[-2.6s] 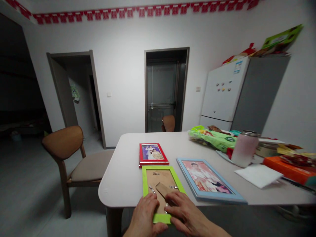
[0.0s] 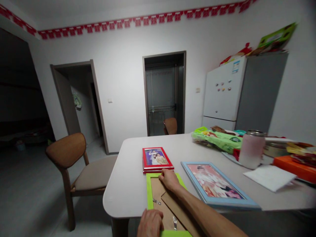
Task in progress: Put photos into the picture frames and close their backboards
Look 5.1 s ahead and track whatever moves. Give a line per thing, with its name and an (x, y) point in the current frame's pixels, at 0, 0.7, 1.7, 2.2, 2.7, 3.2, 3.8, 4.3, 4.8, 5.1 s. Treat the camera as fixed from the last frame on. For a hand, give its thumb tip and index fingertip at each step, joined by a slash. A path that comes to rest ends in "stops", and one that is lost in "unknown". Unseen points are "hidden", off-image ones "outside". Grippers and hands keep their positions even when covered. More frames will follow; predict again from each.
green picture frame: (168, 201) (174, 179) (214, 179) stops
larger red picture frame: (157, 158) (157, 158) (157, 158) (157, 165) (166, 176) (173, 203) (172, 205) (168, 200) stops
larger brown backboard with stand: hidden hidden hidden hidden hidden (171, 204) (172, 205) (166, 198) (166, 200) (164, 202)
purple wedding photo with cream back: (157, 157) (157, 157) (157, 157) (157, 164) hidden hidden hidden hidden hidden hidden
left hand: outside/(164, 227) (183, 198)/(178, 196) (184, 194)/(176, 182) (153, 174)/(153, 175) (168, 199)/(163, 181) outside/(200, 224) outside/(166, 216) outside/(166, 221) outside/(165, 211) outside/(165, 218)
right hand: (161, 175)/(162, 178) (180, 192)/(170, 192) (194, 167)/(191, 162) (163, 181)/(159, 176) (178, 166)/(173, 161) (187, 198)/(180, 185) (182, 195)/(179, 197) (175, 222)/(167, 222) unknown

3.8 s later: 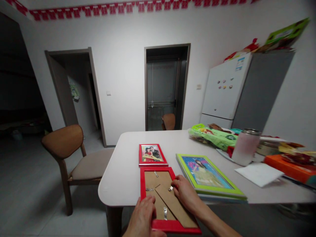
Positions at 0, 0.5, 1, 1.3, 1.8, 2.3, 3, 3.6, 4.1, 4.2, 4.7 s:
larger red picture frame: (164, 196) (161, 191) (161, 192) (161, 193) (160, 192) (162, 194) (167, 218) (164, 193) (162, 187) (162, 188) (164, 192)
larger brown backboard with stand: (164, 196) (159, 190) (158, 191) (157, 193) (156, 192) (157, 197) (144, 186) (121, 189) (112, 193) stops
purple wedding photo with cream back: hidden hidden hidden hidden hidden hidden (165, 212) (163, 192) (161, 183) (158, 181) (139, 190)
left hand: outside/(158, 205) (162, 232)/(157, 209) (160, 234)/(157, 200) (161, 236)/(157, 207) (161, 235)/(156, 211) (156, 210)/(150, 187) (142, 185)/(138, 173) (113, 187)/(112, 178) (170, 208)/(163, 182) (175, 203)/(173, 180) (125, 195)/(126, 181)
right hand: (175, 187)/(171, 189) (165, 211)/(158, 210) unknown

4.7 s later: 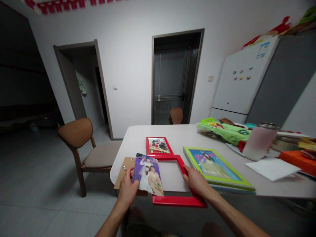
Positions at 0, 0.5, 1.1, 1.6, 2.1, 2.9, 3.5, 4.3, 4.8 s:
larger brown backboard with stand: (126, 172) (126, 172) (126, 172) (126, 172) (126, 172) (132, 173) (141, 169) (170, 175) (170, 175)
purple wedding photo with cream back: (148, 175) (152, 176) (146, 156) (177, 176) (173, 176) (169, 177) (174, 176) hidden hidden
left hand: (136, 179)/(136, 168) (139, 187)/(140, 176) (143, 169)/(144, 157) (159, 185)/(156, 171) (162, 198)/(159, 179) (136, 202)/(143, 178) (135, 186)/(139, 174) (160, 222)/(164, 208) unknown
right hand: (186, 173)/(181, 168) (175, 175)/(173, 166) (155, 164)/(152, 164) (183, 166)/(177, 162) (178, 165)/(173, 163) (168, 169)/(168, 166) (152, 181)/(148, 169) (181, 184)/(177, 179) (177, 174)/(177, 171)

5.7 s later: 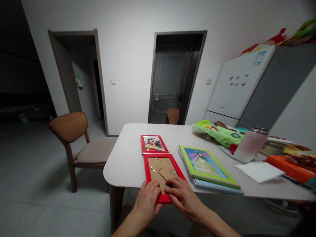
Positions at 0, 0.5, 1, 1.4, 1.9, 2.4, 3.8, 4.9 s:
larger red picture frame: (164, 175) (165, 177) (164, 178) (162, 180) (167, 168) (204, 149) (211, 164) (211, 164)
smaller red picture frame: (154, 144) (154, 144) (154, 144) (154, 144) (154, 144) (154, 144) (155, 148) (148, 163)
larger brown backboard with stand: (164, 174) (163, 176) (162, 178) (161, 180) (166, 167) hidden hidden hidden
purple wedding photo with cream back: hidden hidden hidden hidden hidden (203, 149) (210, 163) (210, 163)
left hand: (160, 206)/(163, 193) (160, 210)/(160, 187) (160, 212)/(160, 188) (159, 217)/(159, 190) (165, 194)/(169, 182) (190, 155)/(181, 145) (158, 168)/(154, 156) (142, 164)/(135, 153)
right hand: (171, 195)/(165, 195) (157, 174)/(152, 172) (156, 168)/(154, 166) (158, 158)/(159, 160) (186, 166)/(182, 166) (213, 152)/(207, 152) (171, 164)/(172, 157) (159, 169)/(156, 161)

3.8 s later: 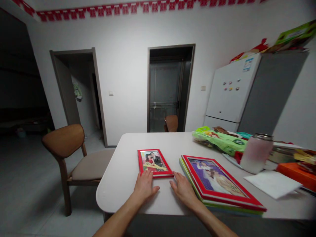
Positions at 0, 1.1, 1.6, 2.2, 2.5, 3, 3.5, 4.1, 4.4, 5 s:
smaller red picture frame: (154, 163) (145, 182) (154, 192) (155, 195) (154, 195) (155, 195) (157, 197) (159, 198) (158, 198) (160, 195)
smaller brown backboard with stand: hidden (146, 183) (152, 193) (152, 194) (151, 195) (151, 196) (154, 199) (154, 199) (155, 197) (120, 190)
couple photo with white back: (154, 161) hidden hidden hidden hidden hidden hidden hidden hidden (159, 194)
left hand: (158, 187)/(153, 172) (136, 187)/(129, 172) (139, 219)/(134, 199) (151, 224)/(147, 204) (151, 225)/(147, 217) (151, 226)/(145, 217) (151, 228)/(147, 217) (157, 231)/(150, 219) (155, 229)/(151, 210) (111, 190)/(111, 183)
right hand: (172, 181)/(172, 172) (157, 191)/(153, 179) (160, 205)/(157, 194) (155, 211)/(149, 209) (147, 194)/(143, 191) (151, 183)/(148, 181) (164, 183)/(161, 185) (156, 183)/(154, 175) (162, 198)/(159, 187) (165, 188)/(164, 180)

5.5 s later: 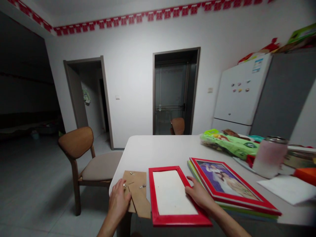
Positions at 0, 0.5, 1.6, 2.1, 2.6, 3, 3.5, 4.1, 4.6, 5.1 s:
smaller brown backboard with stand: (135, 192) (128, 190) (128, 190) (128, 190) (128, 190) (128, 190) (128, 190) (132, 184) (167, 188) (172, 194)
couple photo with white back: (172, 192) (160, 179) (150, 189) (155, 178) (174, 191) (172, 190) (170, 193) (172, 193) hidden hidden
left hand: (129, 193)/(128, 180) (167, 194)/(172, 178) (149, 211)/(148, 190) (149, 180)/(151, 177) (161, 212)/(161, 196) (160, 217)/(161, 199) (144, 221)/(150, 197) (127, 203)/(127, 189) (166, 216)/(167, 194) (167, 212)/(171, 203)
right hand: (187, 187)/(186, 176) (180, 180)/(182, 167) (157, 186)/(154, 183) (163, 180)/(159, 178) (183, 183)/(175, 179) (181, 181)/(176, 183) (173, 184)/(173, 178) (145, 202)/(139, 186) (188, 200)/(180, 188) (189, 211)/(182, 201)

